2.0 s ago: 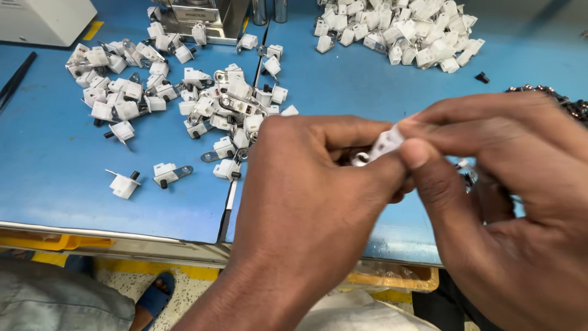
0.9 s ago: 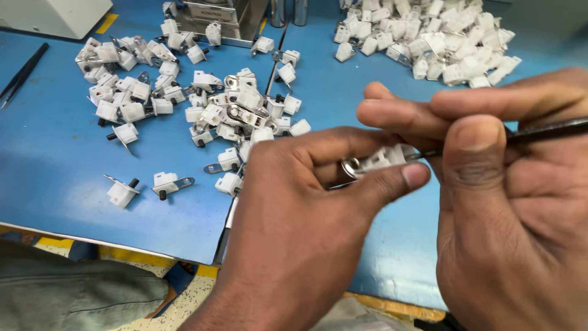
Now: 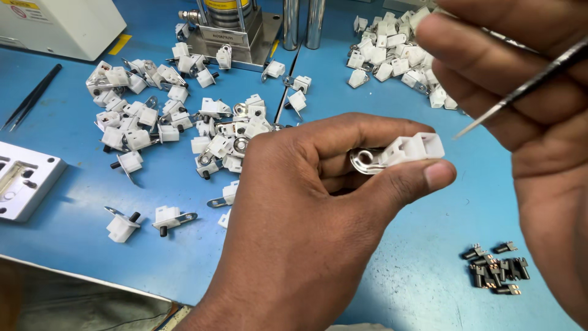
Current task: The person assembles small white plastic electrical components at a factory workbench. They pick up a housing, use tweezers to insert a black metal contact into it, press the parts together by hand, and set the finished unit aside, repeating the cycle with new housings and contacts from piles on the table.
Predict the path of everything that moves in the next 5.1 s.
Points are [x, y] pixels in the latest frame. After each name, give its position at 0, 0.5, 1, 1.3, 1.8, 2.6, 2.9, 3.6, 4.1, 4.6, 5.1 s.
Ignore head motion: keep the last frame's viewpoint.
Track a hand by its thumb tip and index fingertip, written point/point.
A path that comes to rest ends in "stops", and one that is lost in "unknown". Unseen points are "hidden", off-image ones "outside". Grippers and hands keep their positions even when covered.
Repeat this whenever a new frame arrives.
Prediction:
black metal tweezers: [528, 87] [512, 108] [554, 48] [538, 92] [520, 86] [480, 249] [516, 266] [529, 245] outside [509, 246] outside
white plastic housing with metal tab: [404, 152] [409, 163] [292, 94] hidden hidden hidden hidden hidden hidden hidden hidden
white plastic housing with metal tab: hidden hidden hidden hidden [494, 87] [359, 277] [361, 312] [392, 320] [466, 266] [412, 264] [438, 311]
black and copper contact: hidden hidden hidden hidden hidden hidden hidden hidden hidden [445, 246] [442, 304]
left hand: [440, 172]/[430, 146] [436, 170]/[412, 164] [300, 101]/[268, 80] [352, 134]/[336, 118] [458, 245]/[439, 216] [391, 315]/[379, 305] outside outside/[412, 322] [528, 292]/[508, 262] [436, 312]/[446, 275] outside/[469, 325]
right hand: [584, 16]/[466, 22] [546, 87]/[495, 99] [504, 81]/[514, 80] [499, 117]/[531, 104] [485, 96]/[511, 88] [456, 264]/[481, 269] [470, 285]/[494, 263] [460, 257]/[472, 249] [540, 274]/[518, 257] [466, 269]/[487, 287] outside

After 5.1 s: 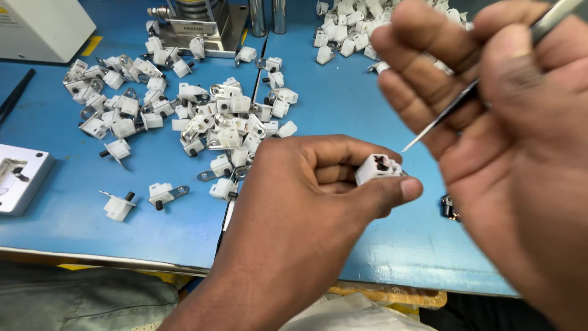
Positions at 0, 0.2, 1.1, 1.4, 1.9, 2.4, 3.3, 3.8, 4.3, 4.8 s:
black metal tweezers: [473, 89] [466, 66] [468, 47] [443, 75] [481, 155] [559, 84] [473, 69] [458, 20] [383, 45] [440, 143]
white plastic housing with metal tab: [379, 169] [381, 156] [290, 106] hidden hidden hidden hidden hidden hidden hidden
white plastic housing with metal tab: [429, 80] [429, 80] [429, 80] [408, 103] [364, 190] [399, 157] [392, 144] [392, 104] [234, 76] hidden
white plastic housing with metal tab: [380, 67] [380, 67] [380, 67] [380, 67] [380, 67] [380, 67] hidden hidden [384, 63] [372, 157]
black and copper contact: [380, 164] [386, 149] hidden hidden hidden hidden hidden hidden hidden hidden
black and copper contact: hidden hidden hidden hidden hidden [437, 114] [408, 136] hidden hidden hidden
left hand: [418, 188]/[402, 179] [413, 175]/[390, 192] [317, 108]/[291, 121] [339, 79]/[315, 71] [376, 210]/[366, 197] [434, 169]/[400, 161] [417, 158]/[396, 153] [408, 116]/[394, 118] [259, 82]/[244, 56] [376, 153]/[373, 149]
right hand: [517, 37]/[485, 36] [472, 27]/[429, 44] [445, 66]/[450, 60] [410, 106]/[421, 98] [457, 179]/[495, 189] [466, 109]/[461, 116] [508, 32]/[475, 35] [426, 1]/[408, 21] [381, 62]/[385, 38] [436, 163]/[426, 173]

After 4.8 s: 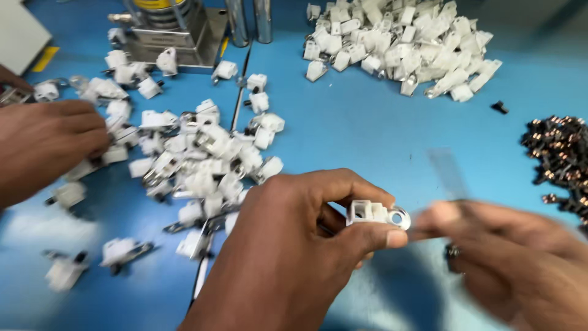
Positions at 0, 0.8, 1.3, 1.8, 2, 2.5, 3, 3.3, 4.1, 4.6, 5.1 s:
black metal tweezers: [457, 193] outside [565, 280] [586, 274] outside [467, 111] [342, 48] [440, 201] [571, 249] outside [561, 298]
white plastic housing with metal tab: [375, 214] [426, 270] [389, 246] [421, 274] [415, 266] [378, 199] hidden hidden hidden hidden hidden
white plastic housing with metal tab: [315, 71] [315, 71] [315, 71] [315, 71] [315, 71] [315, 71] [321, 71] [341, 208] [366, 282] [427, 291] [428, 295]
black and copper contact: hidden [512, 229] [404, 309] outside outside hidden hidden hidden hidden hidden hidden
black and copper contact: hidden hidden hidden hidden hidden hidden hidden hidden hidden [539, 242] [507, 278]
left hand: [383, 244]/[377, 227] outside outside/[388, 327] outside outside [388, 238]/[356, 224] [247, 113]/[222, 96] [373, 217]/[357, 225] outside outside outside
right hand: [453, 220]/[439, 226] [523, 251]/[512, 231] [436, 277]/[432, 243] unknown

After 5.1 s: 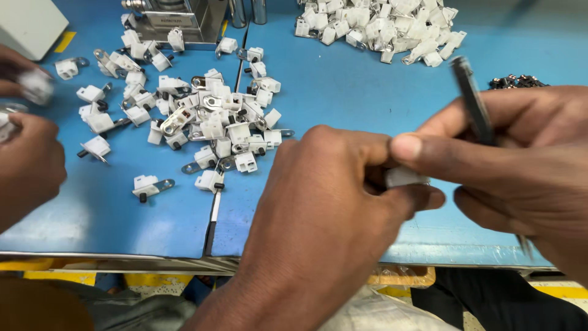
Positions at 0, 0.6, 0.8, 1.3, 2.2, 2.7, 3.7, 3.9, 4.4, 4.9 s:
black metal tweezers: [484, 133] [489, 158] [520, 93] [478, 42] [389, 101] [551, 145] [501, 84] [484, 69] [382, 15] outside
white plastic housing with metal tab: [404, 177] [392, 184] [413, 167] [393, 135] hidden hidden hidden hidden hidden hidden
white plastic housing with metal tab: hidden hidden hidden hidden [325, 109] [406, 151] [401, 160] [403, 140] [279, 106] hidden
black and copper contact: [463, 159] [400, 179] [419, 161] hidden hidden hidden hidden hidden hidden hidden
black and copper contact: hidden hidden hidden hidden hidden [480, 128] [404, 155] hidden hidden hidden
left hand: [430, 181]/[422, 185] [429, 200]/[411, 196] [447, 187]/[431, 186] [433, 127]/[420, 108] [336, 89]/[333, 107] [422, 168]/[405, 167] [412, 180]/[397, 179] [421, 157]/[406, 162] [303, 107]/[287, 123] [287, 39]/[264, 31]
right hand: [425, 143]/[433, 158] [434, 109]/[423, 114] [580, 5]/outside [454, 9]/[424, 24] [363, 121]/[363, 105] [484, 134]/[479, 140] [501, 40]/[479, 60] [565, 7]/[489, 43] [375, 21]/[368, 21] [318, 29]/[324, 22]

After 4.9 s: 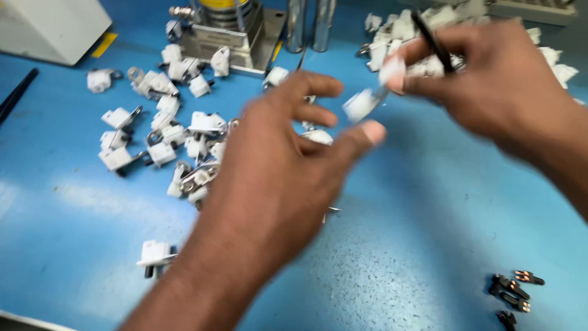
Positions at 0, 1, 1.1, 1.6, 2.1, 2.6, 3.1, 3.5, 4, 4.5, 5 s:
black metal tweezers: [436, 51] outside outside outside outside outside [482, 170] [460, 235] [557, 288] hidden outside
white plastic housing with metal tab: [392, 73] outside outside outside outside outside [310, 231] hidden hidden hidden hidden
white plastic housing with metal tab: [361, 105] [368, 191] [368, 191] [368, 191] [368, 191] [368, 191] [368, 191] [367, 212] [429, 312] [516, 292] [452, 294]
black and copper contact: hidden hidden hidden hidden hidden hidden hidden hidden [507, 288] outside outside
left hand: [368, 144]/[333, 109] outside outside outside outside outside [328, 263]/[310, 234] [403, 229]/[370, 202] outside outside outside
right hand: [399, 95]/[407, 83] outside/[582, 294] outside outside unknown

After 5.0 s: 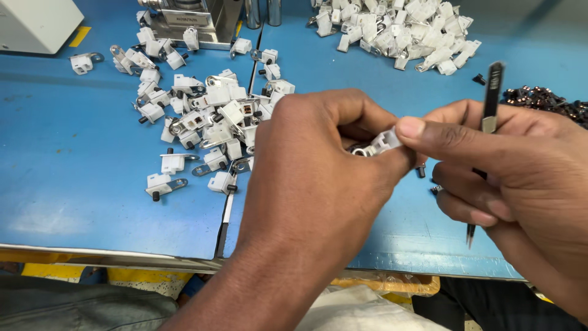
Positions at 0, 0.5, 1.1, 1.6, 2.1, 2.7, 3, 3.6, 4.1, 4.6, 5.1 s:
black metal tweezers: [486, 143] [518, 132] [490, 141] [512, 128] [524, 161] [524, 83] [483, 65] outside outside [341, 22] [452, 139]
white plastic housing with metal tab: [382, 143] [375, 143] [389, 111] [373, 107] [374, 144] [405, 163] [396, 145] [333, 93] [328, 106] hidden hidden
white plastic housing with metal tab: hidden hidden hidden hidden hidden hidden hidden hidden hidden [346, 30] [369, 164]
black and copper contact: [419, 109] [400, 132] [403, 119] [406, 106] [401, 136] [435, 155] hidden hidden hidden hidden hidden
left hand: [415, 148]/[399, 145] [398, 148]/[390, 140] [394, 94]/[406, 94] [374, 114]/[396, 82] [406, 160]/[387, 147] [455, 182]/[433, 163] [423, 157]/[404, 145] [344, 70]/[334, 73] [340, 64]/[334, 68] [287, 44]/[270, 26] [392, 179]/[383, 176]
right hand: [419, 127]/[413, 141] [423, 134]/[425, 134] [420, 126]/[406, 126] [410, 118]/[418, 101] [425, 154]/[408, 136] outside/[513, 10] outside/[436, 22] outside outside [342, 39]/[354, 36] [420, 160]/[441, 165]

